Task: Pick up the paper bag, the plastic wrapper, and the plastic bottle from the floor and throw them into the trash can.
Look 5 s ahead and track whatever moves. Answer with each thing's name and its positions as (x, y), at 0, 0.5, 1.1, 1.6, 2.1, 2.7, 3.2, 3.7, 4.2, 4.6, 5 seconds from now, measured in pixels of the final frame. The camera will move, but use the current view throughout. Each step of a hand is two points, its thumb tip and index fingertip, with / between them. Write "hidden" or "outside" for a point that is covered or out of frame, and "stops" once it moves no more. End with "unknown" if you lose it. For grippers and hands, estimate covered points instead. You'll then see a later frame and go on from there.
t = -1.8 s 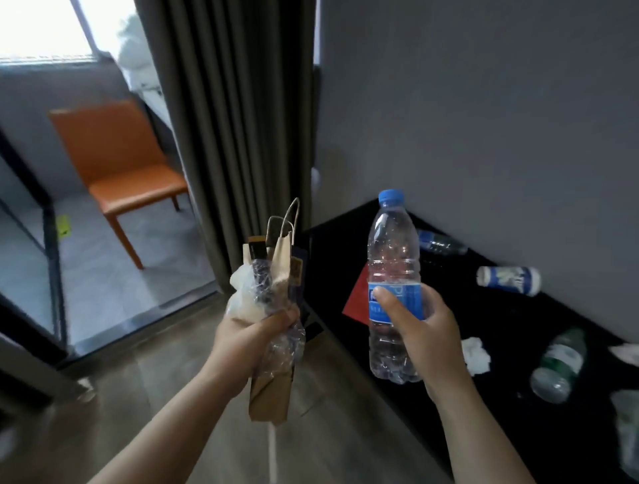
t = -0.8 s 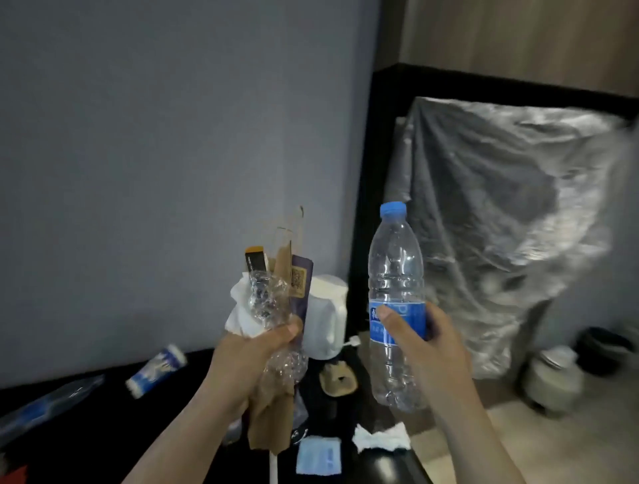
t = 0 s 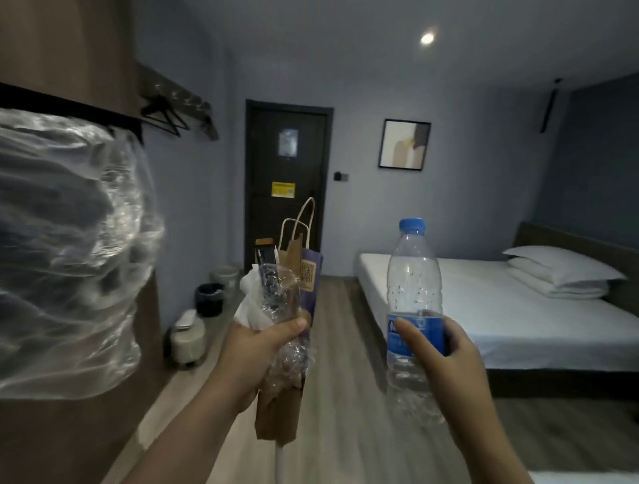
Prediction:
brown paper bag bundled with wrappers and tissue: (281, 334) (366, 291) (280, 228) (295, 205) (277, 197) (256, 199) (248, 200) (226, 206) (221, 216) (219, 239) (215, 261)
clear water bottle with blue label: (414, 322) (471, 305) (339, 239) (329, 214) (304, 205) (279, 203) (268, 203) (248, 207) (242, 213) (239, 227) (235, 246)
left hand: (304, 328)/(297, 306) (377, 298)/(367, 277) (294, 241)/(290, 226) (300, 218)/(294, 209) (278, 208)/(274, 203) (257, 209)/(252, 206) (245, 209)/(242, 207) (227, 212)/(219, 214) (223, 219)/(216, 223) (221, 240)/(211, 241) (218, 261)/(207, 261)
right hand: (401, 329)/(406, 320) (460, 306)/(465, 299) (334, 241)/(342, 242) (325, 215)/(328, 217) (301, 207)/(304, 208) (277, 205)/(279, 206) (266, 205)/(267, 207) (246, 209)/(248, 211) (240, 216)/(241, 218) (237, 229)/(239, 231) (233, 248)/(236, 250)

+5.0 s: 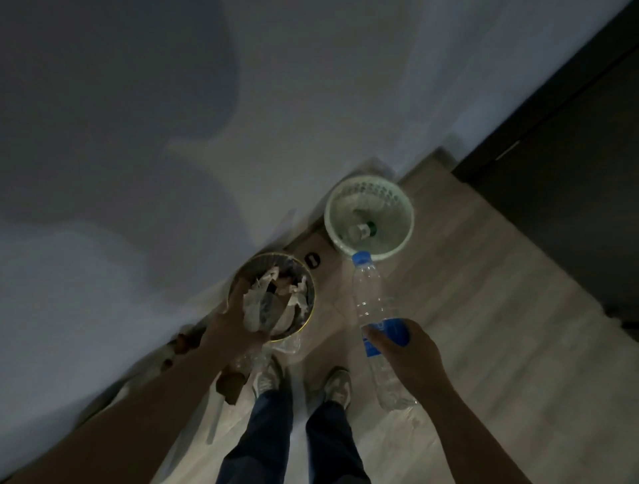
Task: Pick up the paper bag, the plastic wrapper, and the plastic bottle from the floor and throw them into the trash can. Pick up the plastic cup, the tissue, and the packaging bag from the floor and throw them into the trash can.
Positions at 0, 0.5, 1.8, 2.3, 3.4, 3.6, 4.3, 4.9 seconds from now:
brown paper bag bundled with wrappers and tissue: (260, 317) (272, 303) (275, 303) (276, 302) (245, 315) (245, 315) hidden hidden
clear water bottle with blue label: (382, 330) (351, 314) (347, 303) (375, 258) (389, 233) (389, 233) hidden hidden
left hand: (267, 332)/(240, 280) (282, 318)/(256, 272) (271, 304)/(268, 293) (292, 274)/(290, 265) (265, 134)/(273, 91) unknown
right hand: (366, 327)/(382, 326) (340, 315)/(354, 315) (337, 304)/(353, 303) (365, 255)/(388, 258) (420, 161)/(432, 114) unknown

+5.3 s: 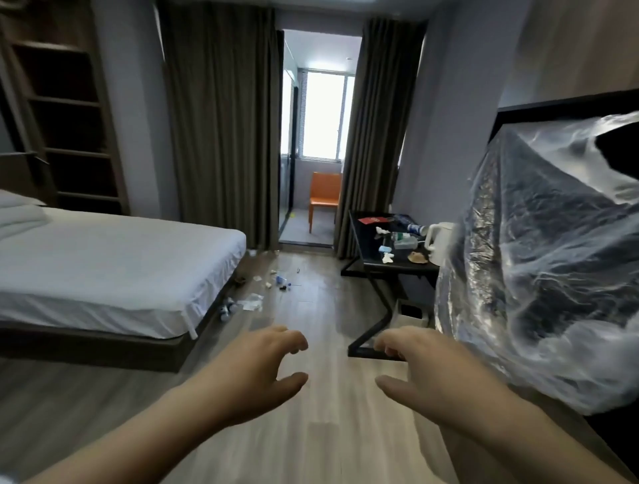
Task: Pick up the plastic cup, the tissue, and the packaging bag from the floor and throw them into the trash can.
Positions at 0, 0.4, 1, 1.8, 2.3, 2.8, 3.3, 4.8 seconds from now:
left hand: (313, 372)/(315, 342) (309, 296)/(308, 282) (273, 252)/(271, 246) (275, 211)/(274, 211) (273, 207)/(272, 207) (252, 208)/(252, 209) (251, 212)/(250, 213) (250, 292)/(245, 293)
right hand: (369, 370)/(364, 337) (350, 287)/(346, 273) (302, 245)/(300, 239) (295, 212)/(293, 209) (288, 207)/(287, 206) (270, 208)/(270, 208) (270, 211)/(269, 212) (259, 285)/(256, 284)

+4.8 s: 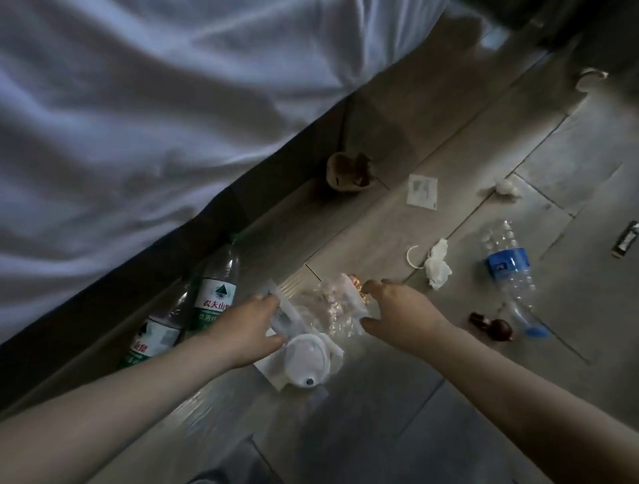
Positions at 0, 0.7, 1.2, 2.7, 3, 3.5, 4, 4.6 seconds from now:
clear plastic packaging bag: (337, 302) (337, 302) (335, 303) (332, 316) (322, 324) (316, 336) (316, 341) (323, 324)
left hand: (288, 334)/(280, 301) (305, 369)/(266, 322) (301, 366)/(263, 321) (311, 367)/(289, 326) (307, 365)/(283, 334) (304, 353)/(289, 320) (315, 343)/(285, 316) (284, 354)/(259, 330)
right hand: (362, 315)/(362, 286) (355, 321)/(362, 287) (344, 326)/(349, 286) (351, 340)/(356, 312) (340, 355)/(339, 324) (334, 375)/(317, 346) (340, 376)/(326, 348) (322, 414)/(324, 404)

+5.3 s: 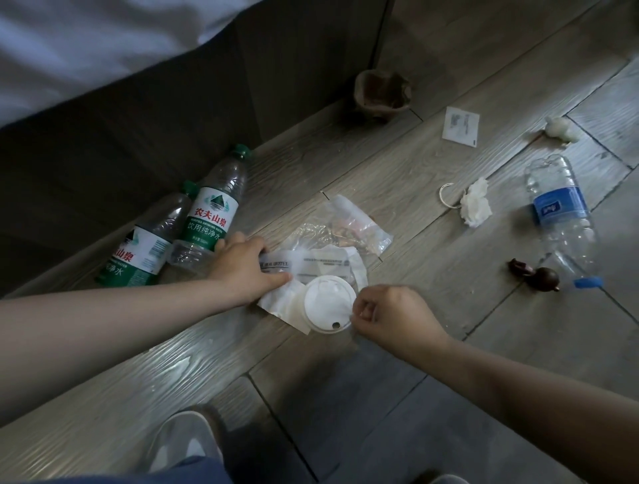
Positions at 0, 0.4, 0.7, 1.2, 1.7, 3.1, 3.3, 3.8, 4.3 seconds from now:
white cup lid with white wrappers: (326, 300) (327, 302) (311, 297) (314, 290) (316, 292) (316, 302) (319, 297) (331, 264) (343, 255)
clear plastic packaging bag: (347, 228) (347, 228) (347, 228) (360, 230) (339, 237) (330, 276) (334, 274) (346, 228) (367, 214)
left hand: (291, 272)/(267, 250) (312, 292)/(267, 256) (326, 309)/(281, 266) (322, 306)/(287, 262) (323, 306)/(304, 209) (330, 316)/(309, 280) (336, 307)/(315, 286) (348, 267)/(331, 255) (369, 264)/(341, 244)
right hand: (357, 316)/(359, 318) (344, 307)/(360, 273) (330, 315)/(336, 287) (374, 258)/(378, 218) (346, 285)/(337, 259) (365, 302)/(351, 274) (377, 290)/(368, 263) (464, 265)/(471, 237) (449, 216)/(472, 184)

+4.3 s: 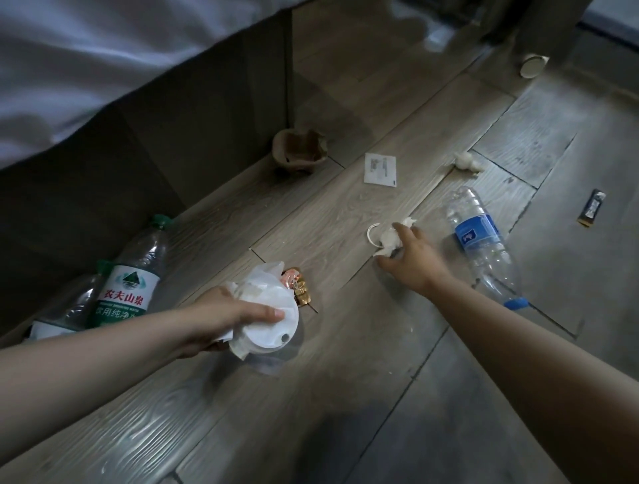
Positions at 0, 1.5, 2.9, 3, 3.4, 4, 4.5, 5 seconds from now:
white cup lid with white wrappers: (266, 317) (243, 330) (189, 339) (194, 338) (202, 333) (206, 330) (207, 326) (203, 325)
clear plastic packaging bag: (263, 281) (232, 297) (164, 307) (170, 304) (182, 298) (187, 294) (186, 291) (181, 289)
crumpled white tissue: (392, 237) (332, 270) (332, 270) (332, 270) (332, 270) hidden hidden (296, 275)
dark brown fruit peel: hidden (366, 257) (321, 240) (321, 240) (321, 240) (313, 255) (295, 253) (282, 255)
left hand: (287, 326)/(268, 303) (262, 335)/(254, 319) (205, 345)/(201, 325) (207, 344)/(200, 321) (214, 335)/(205, 317) (218, 331)/(208, 315) stops
right hand: (376, 257)/(394, 223) (356, 266)/(360, 250) (270, 352)/(274, 350) (280, 316)/(283, 320) (285, 280)/(315, 228) (273, 293)/(301, 250) (286, 289)/(294, 250) (294, 288)/(284, 250)

